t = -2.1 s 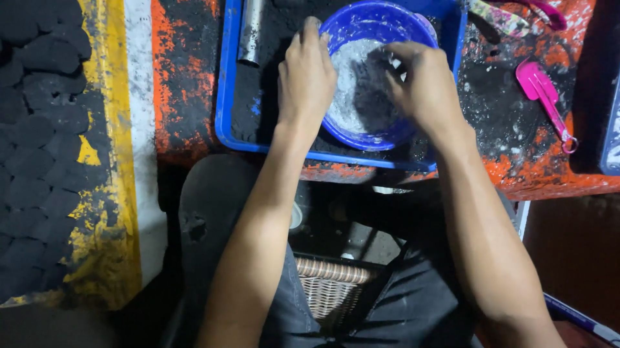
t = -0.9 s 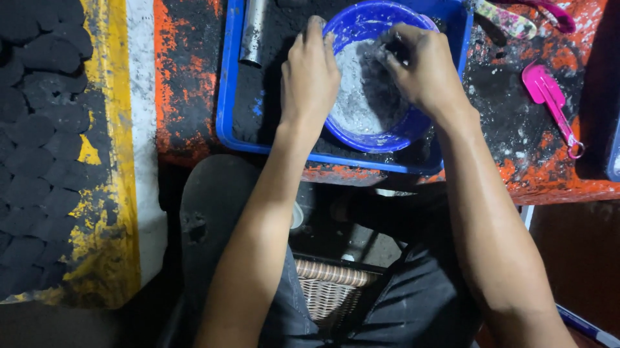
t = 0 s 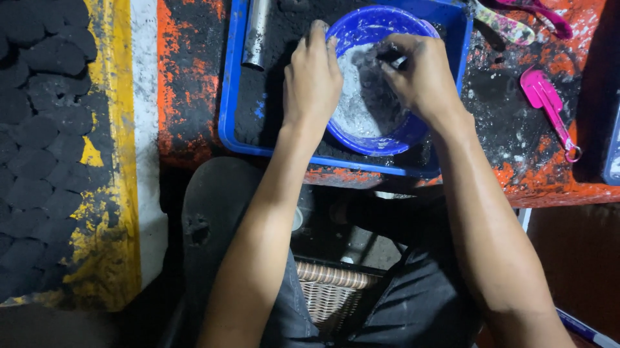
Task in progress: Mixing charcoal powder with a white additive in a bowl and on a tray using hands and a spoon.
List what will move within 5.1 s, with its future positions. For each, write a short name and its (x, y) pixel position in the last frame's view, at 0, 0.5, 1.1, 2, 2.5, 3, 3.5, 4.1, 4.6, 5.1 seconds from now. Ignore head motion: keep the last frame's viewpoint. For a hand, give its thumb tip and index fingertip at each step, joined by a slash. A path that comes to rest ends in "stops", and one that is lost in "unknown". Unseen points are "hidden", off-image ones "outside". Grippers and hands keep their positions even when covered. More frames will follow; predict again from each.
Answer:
right hand: (376, 65)/(370, 55) (390, 56)/(379, 34) (383, 53)/(387, 44) (388, 103)/(387, 105) (379, 79)/(382, 76) (377, 67)/(400, 83) (364, 126)/(353, 81) (346, 121)/(364, 64) stops

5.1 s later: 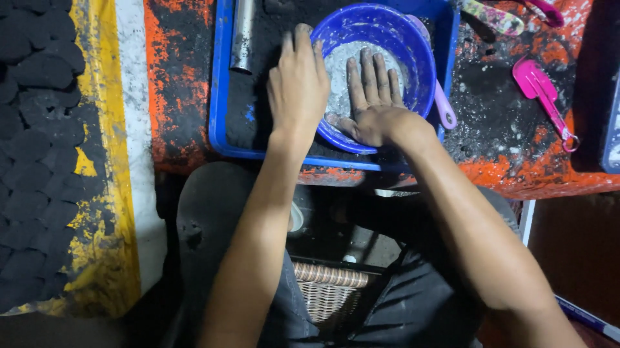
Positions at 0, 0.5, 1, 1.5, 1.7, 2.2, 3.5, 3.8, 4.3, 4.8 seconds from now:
round blue plastic bowl: (368, 78) (372, 80) (372, 80) (372, 80) (372, 80) (379, 82) (353, 77) (360, 82) stops
lilac plastic spoon: (439, 95) (439, 95) (439, 95) (444, 92) (442, 87) (470, 16) (375, 71) (380, 85) (365, 84) (389, 87)
lump of white paste: (358, 82) (358, 82) (358, 82) (358, 82) (358, 82) (358, 82) (350, 87) (358, 89) (352, 90) (350, 93)
left hand: (319, 44)/(308, 23) (398, 110)/(392, 58) (400, 110)/(400, 57) (401, 110)/(401, 57) (400, 106)/(403, 53) (340, 59)/(317, 24) (305, 61)/(302, 25) (306, 62)/(303, 26) (303, 59)/(299, 25) (307, 56)/(302, 27)
right hand: (337, 120)/(351, 61) (446, 53)/(448, 59) (467, 49)/(474, 46) (444, 85)/(446, 75) (447, 94)/(445, 89) (479, 46)/(481, 47) (368, 91)/(382, 97) (369, 82)/(386, 87) (358, 82)/(362, 90) (394, 88)/(379, 73)

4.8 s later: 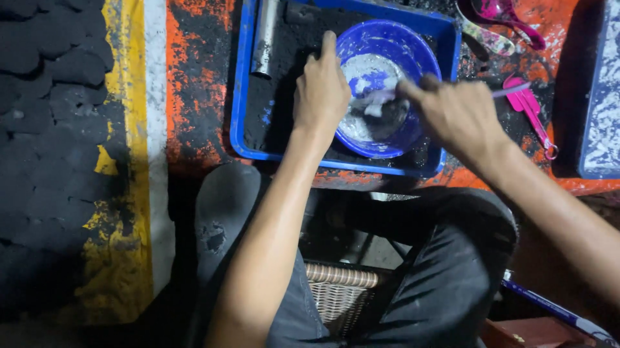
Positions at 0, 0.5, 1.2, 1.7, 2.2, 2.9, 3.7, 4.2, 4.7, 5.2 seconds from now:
lilac plastic spoon: (407, 95) (429, 72) (404, 115) (396, 133) (420, 91) (376, 58) (415, 65) (424, 102) (432, 102) (387, 66)
lump of white paste: (370, 99) (377, 100) (379, 106) (369, 85) (373, 95) (370, 98) (371, 116) (374, 111) (367, 100) (369, 98)
left hand: (336, 62)/(332, 35) (346, 65)/(347, 40) (346, 76)/(345, 33) (338, 61)/(330, 32) (339, 65)/(335, 36) (344, 50)/(337, 34) (343, 53)/(337, 40) (346, 53)/(341, 44) (345, 51)/(338, 38) (343, 48)/(337, 33)
right hand: (415, 95)/(400, 81) (421, 66)/(427, 65) (402, 135)/(411, 146) (375, 114)/(369, 121) (419, 73)/(427, 77) (380, 63)/(390, 70) (397, 74)/(391, 52) (414, 109)/(419, 122) (411, 91)/(400, 94) (395, 72)/(395, 74)

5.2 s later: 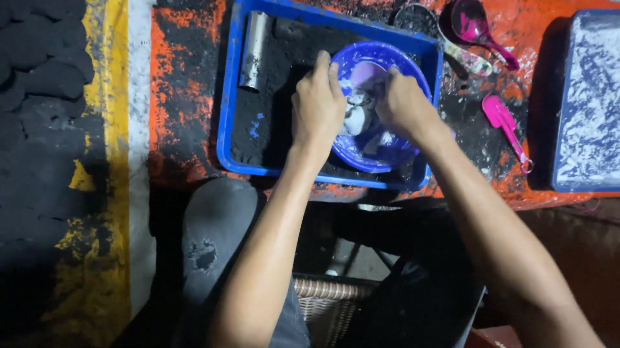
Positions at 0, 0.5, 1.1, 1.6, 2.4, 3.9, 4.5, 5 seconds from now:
round blue plastic bowl: (376, 106) (373, 109) (375, 111) (377, 109) (386, 115) (394, 109) (308, 49) (308, 52)
lilac plastic spoon: (376, 83) (392, 77) (391, 85) (405, 91) (432, 124) (417, 140) (485, 91) (432, 111)
lump of white paste: (358, 114) (353, 134) (356, 144) (368, 139) (369, 148) (391, 129) (476, 72) (395, 143)
left hand: (333, 65)/(327, 50) (335, 68)/(332, 55) (335, 67)/(331, 56) (338, 68)/(333, 55) (357, 73)/(352, 62) (357, 61)/(350, 68) (220, 10)/outside (214, 13)/outside
right hand: (383, 89)/(383, 90) (368, 90)/(378, 86) (363, 109)/(352, 107) (398, 95)/(396, 91) (415, 122)/(402, 111) (403, 136)/(394, 144) (452, 84)/(448, 93) (418, 110)/(419, 93)

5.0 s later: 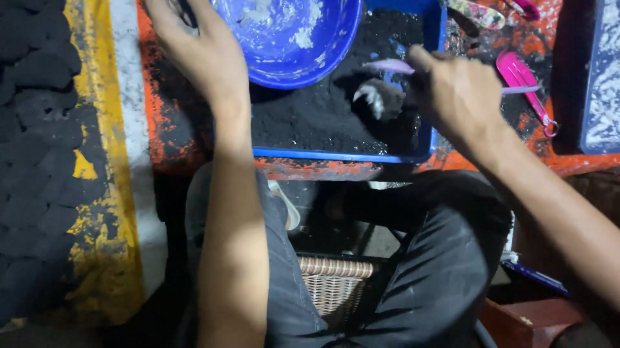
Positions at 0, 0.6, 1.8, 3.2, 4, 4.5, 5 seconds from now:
round blue plastic bowl: (283, 21) (350, 26) (385, 21) (355, 26) (374, 4) outside outside
lilac plastic spoon: (426, 73) outside (434, 2) (391, 68) (341, 58) (413, 65) (416, 79)
left hand: outside outside (293, 13)/(292, 8) (307, 5)/(298, 25) outside/(305, 32) outside/(235, 18) outside/(239, 13)
right hand: (411, 74)/(411, 55) (386, 10)/outside (406, 32)/outside (372, 63)/(368, 66) (331, 64)/(335, 70) (418, 75)/(420, 72) (398, 84)/(412, 72)

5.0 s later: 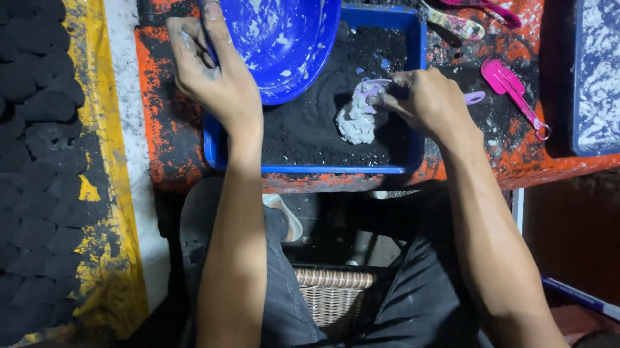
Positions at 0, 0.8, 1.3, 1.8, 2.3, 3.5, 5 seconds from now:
round blue plastic bowl: (272, 35) (282, 16) (280, 15) (279, 21) (277, 24) (328, 35) (497, 77)
lilac plastic spoon: (399, 95) (403, 84) (402, 79) (397, 83) (391, 89) (399, 38) (505, 85)
left hand: (207, 17)/(215, 52) (222, 4)/(227, 42) (216, 5)/(221, 42) (216, 3)/(222, 41) (215, 6)/(220, 39) (258, 17)/(260, 52) (338, 119)/(307, 79)
right hand: (381, 100)/(396, 88) (375, 88)/(409, 101) (373, 93)/(404, 91) (367, 83)/(412, 94) (369, 82)/(411, 94) (394, 59)/(397, 26) (525, 109)/(542, 115)

